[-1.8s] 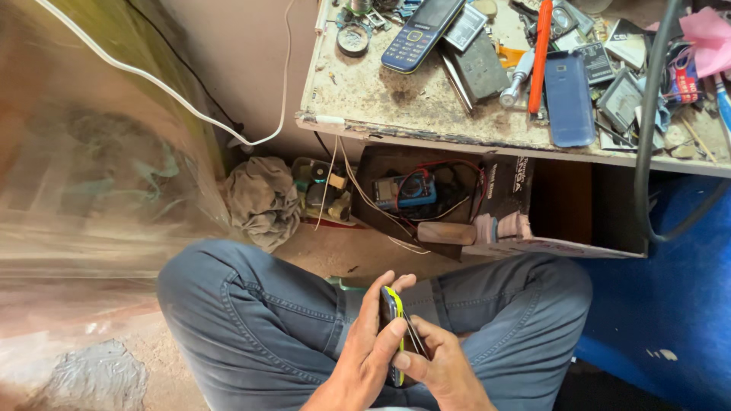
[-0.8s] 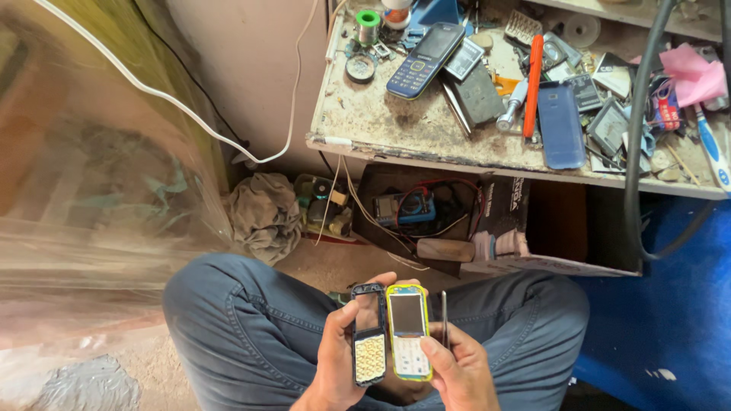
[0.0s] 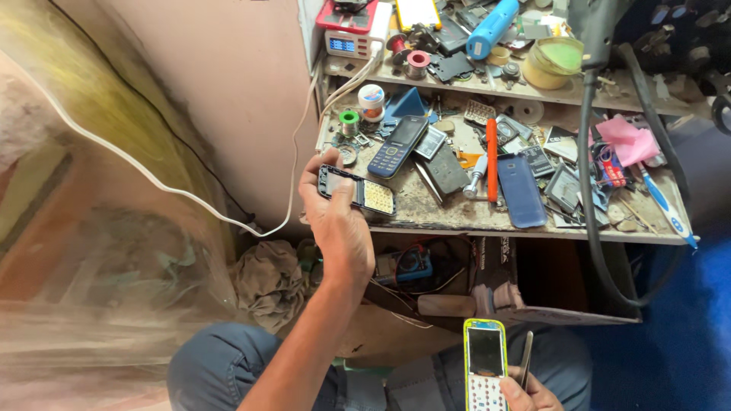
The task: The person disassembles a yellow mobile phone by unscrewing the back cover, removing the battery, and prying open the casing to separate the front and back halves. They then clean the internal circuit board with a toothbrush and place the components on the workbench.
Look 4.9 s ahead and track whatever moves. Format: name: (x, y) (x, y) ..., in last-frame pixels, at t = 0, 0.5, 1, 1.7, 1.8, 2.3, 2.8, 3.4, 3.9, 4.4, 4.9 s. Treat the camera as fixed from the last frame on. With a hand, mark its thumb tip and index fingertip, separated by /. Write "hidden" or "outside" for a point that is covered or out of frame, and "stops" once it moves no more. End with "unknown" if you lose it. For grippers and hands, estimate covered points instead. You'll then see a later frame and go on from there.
yellow phone housing: (485, 370) (478, 372) (473, 369) (433, 344) (427, 346) (424, 350) (438, 341) (436, 334) (442, 325) (442, 329) (454, 332)
blue phone circuit board with screen: (485, 373) (478, 376) (473, 371) (434, 346) (428, 349) (426, 352) (441, 343) (436, 337) (439, 327) (438, 333) (398, 330)
metal tweezers: (525, 363) (518, 364) (511, 360) (469, 332) (462, 336) (458, 339) (475, 331) (473, 326) (478, 330) (480, 333) (491, 331)
left hand: (347, 180)/(323, 153) (346, 185)/(326, 143) (327, 190)/(302, 138) (402, 315)/(411, 293) (402, 317)/(421, 301) (404, 319)/(419, 306) (421, 341)/(431, 339) (418, 330)/(428, 309) (441, 364)/(426, 312) (442, 367)/(424, 325) (402, 356)/(416, 294)
right hand: (504, 379)/(492, 367) (501, 384)/(488, 372) (497, 378)/(484, 366) (455, 355)/(444, 343) (451, 356)/(437, 350) (447, 359)/(432, 357) (462, 349)/(448, 348) (454, 346)/(443, 337) (452, 347)/(448, 333) (454, 351)/(451, 337) (469, 354)/(462, 337)

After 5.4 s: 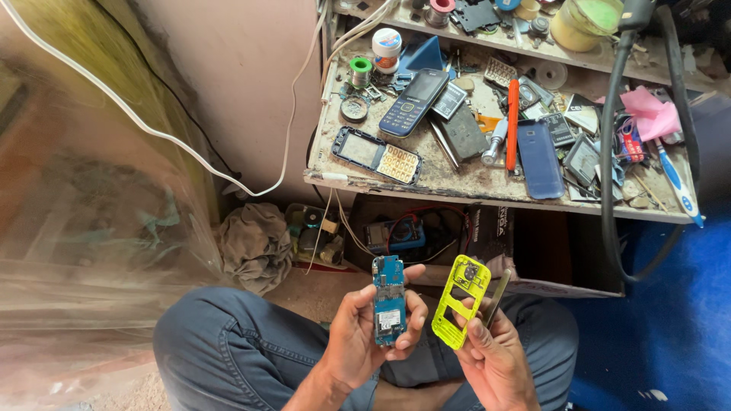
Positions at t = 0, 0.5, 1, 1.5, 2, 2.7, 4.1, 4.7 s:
yellow phone housing: (460, 301) (484, 287) (531, 124) (492, 120) stops
blue phone circuit board with screen: (388, 300) (397, 301) (395, 292) (396, 295) (389, 297) (389, 299) (392, 319) (390, 334)
metal tweezers: (497, 300) (520, 279) (559, 125) (585, 130) (569, 136) stops
blue and white toothbrush: (675, 180) (675, 180) (675, 180) (675, 180) (675, 180) (657, 176) (466, 287) (484, 278)
left hand: (370, 285)/(417, 268) (391, 285)/(410, 274) (393, 277)/(409, 262) (392, 279)/(403, 266) (384, 279)/(398, 269) (384, 282)/(396, 273) (391, 289)/(418, 290) (395, 303)/(423, 313)
right hand: (476, 322)/(467, 305) (503, 297)/(490, 280) (543, 131)/(547, 122) (579, 138)/(591, 118) (522, 184)/(520, 168) (654, 182)/(669, 179) (491, 298)/(474, 278) (505, 278)/(489, 264)

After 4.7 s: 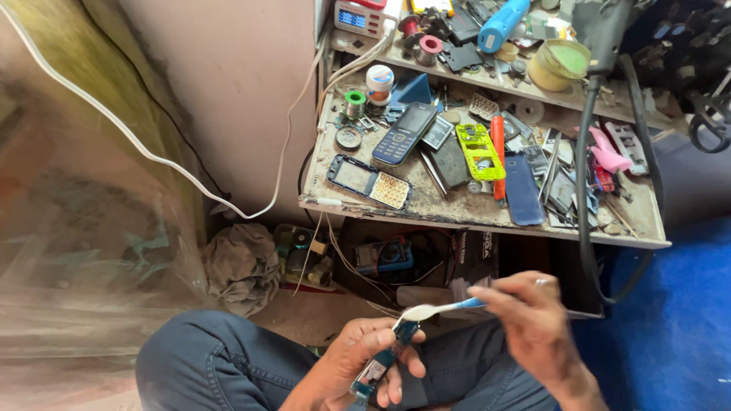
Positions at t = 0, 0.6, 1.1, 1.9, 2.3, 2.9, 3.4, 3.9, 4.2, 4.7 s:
blue phone circuit board with screen: (383, 360) (385, 362) (380, 357) (376, 355) (376, 350) (381, 352) (386, 360) (389, 356) (394, 368) (392, 381)
blue and white toothbrush: (474, 303) (483, 295) (509, 272) (456, 317) (479, 292) (456, 308) (468, 290) (489, 299) (441, 332) (451, 346)
left hand: (387, 328)/(415, 338) (392, 337)/(417, 344) (387, 329)/(414, 338) (370, 320)/(408, 333) (368, 316)/(407, 328) (371, 319)/(415, 334) (383, 327)/(424, 353) (382, 322)/(427, 340) (382, 337)/(428, 349) (383, 343)/(428, 362)
right hand: (494, 302)/(478, 289) (494, 296)/(477, 281) (521, 276)/(509, 259) (470, 321)/(460, 302) (485, 300)/(483, 281) (475, 309)/(459, 295) (492, 289)/(464, 279) (493, 307)/(485, 294) (432, 344)/(422, 328) (432, 350)/(420, 340)

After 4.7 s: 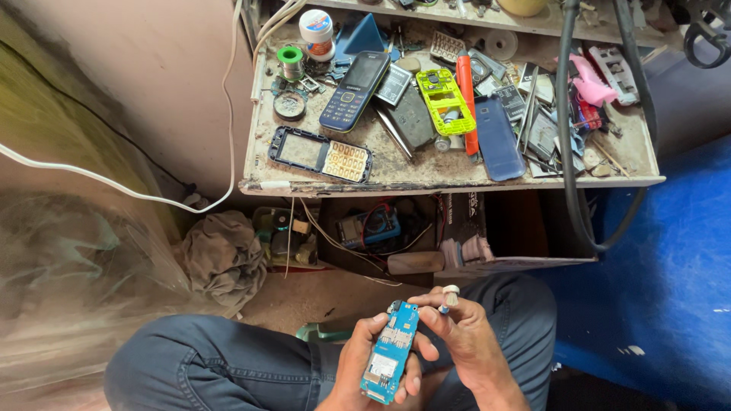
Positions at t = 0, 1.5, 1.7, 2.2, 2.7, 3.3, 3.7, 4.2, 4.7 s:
blue phone circuit board with screen: (389, 352) (397, 331) (395, 331) (396, 333) (388, 320) (392, 309) stops
blue and white toothbrush: (445, 308) (475, 283) (464, 296) (459, 302) (419, 338) (441, 350) (440, 351) (443, 351) (450, 354)
left hand: (376, 315)/(423, 328) (405, 315)/(396, 285) (401, 313)/(394, 286) (400, 314)/(394, 287) (391, 306)/(378, 278) (389, 306)/(364, 273) (383, 303)/(369, 278) (372, 301)/(367, 285) (383, 306)/(373, 283)
right hand: (426, 316)/(414, 307) (479, 280)/(476, 279) (467, 292)/(459, 299) (465, 299)/(453, 306) (410, 356)/(394, 332) (409, 340)/(396, 315) (411, 338)/(398, 316) (414, 340)/(402, 316) (418, 340)/(401, 319)

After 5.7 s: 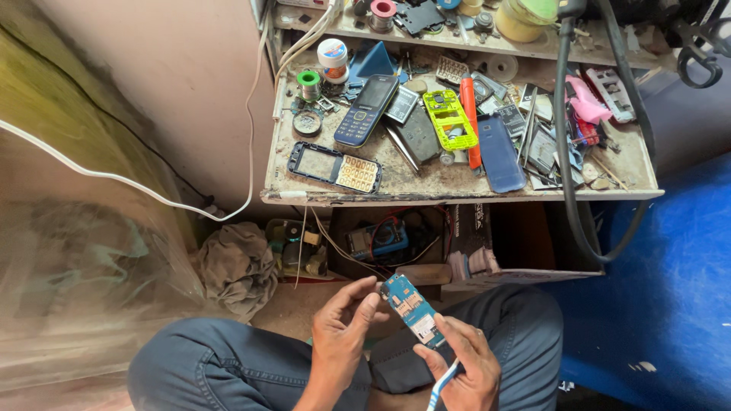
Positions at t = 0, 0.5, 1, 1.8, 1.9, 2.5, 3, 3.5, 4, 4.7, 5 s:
blue phone circuit board with screen: (415, 312) (411, 316) (408, 321) (408, 319) (408, 319) (408, 320) (409, 320) (395, 340) (407, 362) (412, 357) (413, 357)
blue and white toothbrush: (441, 386) (439, 392) (441, 393) (440, 393) (439, 393) (442, 393) (457, 395) (488, 381) (464, 377) (521, 352) (515, 351)
left hand: (373, 298)/(376, 281) (372, 302)/(365, 276) (370, 309)/(354, 270) (372, 311)/(359, 267) (372, 310)/(361, 268) (374, 311)/(367, 280) (394, 311)/(400, 275) (390, 318)/(408, 291) (410, 338)/(429, 317) (404, 331)/(427, 306) (405, 333)/(424, 306)
right hand: (418, 350)/(440, 318) (417, 355)/(436, 321) (418, 358)/(437, 322) (419, 355)/(435, 319) (419, 354)/(434, 321) (422, 359)/(438, 323) (414, 368)/(426, 330) (445, 343)/(437, 321) (431, 327)/(428, 311) (444, 331)/(443, 313) (438, 333)/(438, 315)

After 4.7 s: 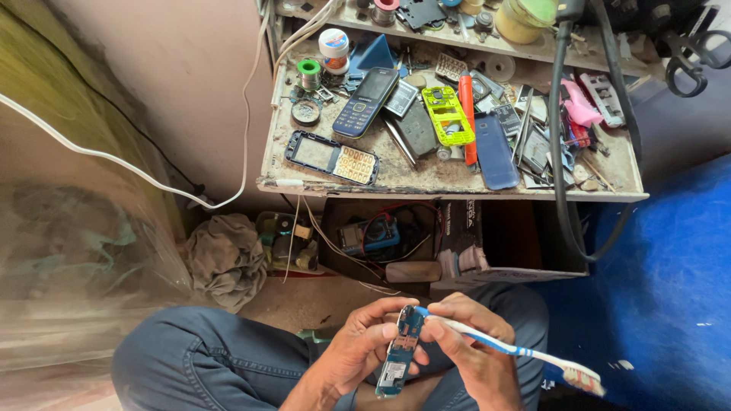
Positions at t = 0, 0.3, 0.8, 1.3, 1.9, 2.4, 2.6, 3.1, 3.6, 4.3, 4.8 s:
blue phone circuit board with screen: (400, 352) (400, 351) (399, 352) (401, 349) (395, 353) (394, 355) (396, 349) (413, 325) (406, 320) (395, 324) (336, 282)
blue and white toothbrush: (506, 348) (501, 347) (497, 349) (504, 350) (488, 358) (485, 352) (487, 345) (512, 344) (485, 335) (477, 339) (525, 291)
left hand: (393, 325)/(415, 302) (393, 327)/(413, 301) (395, 330)/(416, 304) (395, 330)/(408, 308) (386, 331)/(401, 308) (389, 331)/(406, 308) (389, 328)/(407, 303) (403, 350)/(394, 278) (422, 368)/(401, 317) (403, 359)/(390, 323) (329, 287)/(323, 277)
right hand: (432, 326)/(431, 309) (426, 328)/(427, 310) (421, 331)/(422, 313) (438, 318)/(433, 303) (425, 325)/(418, 302) (426, 322)/(414, 317) (429, 316)/(427, 319) (463, 314)/(456, 308) (442, 313)/(432, 304) (432, 321)/(421, 314) (457, 278)/(445, 272)

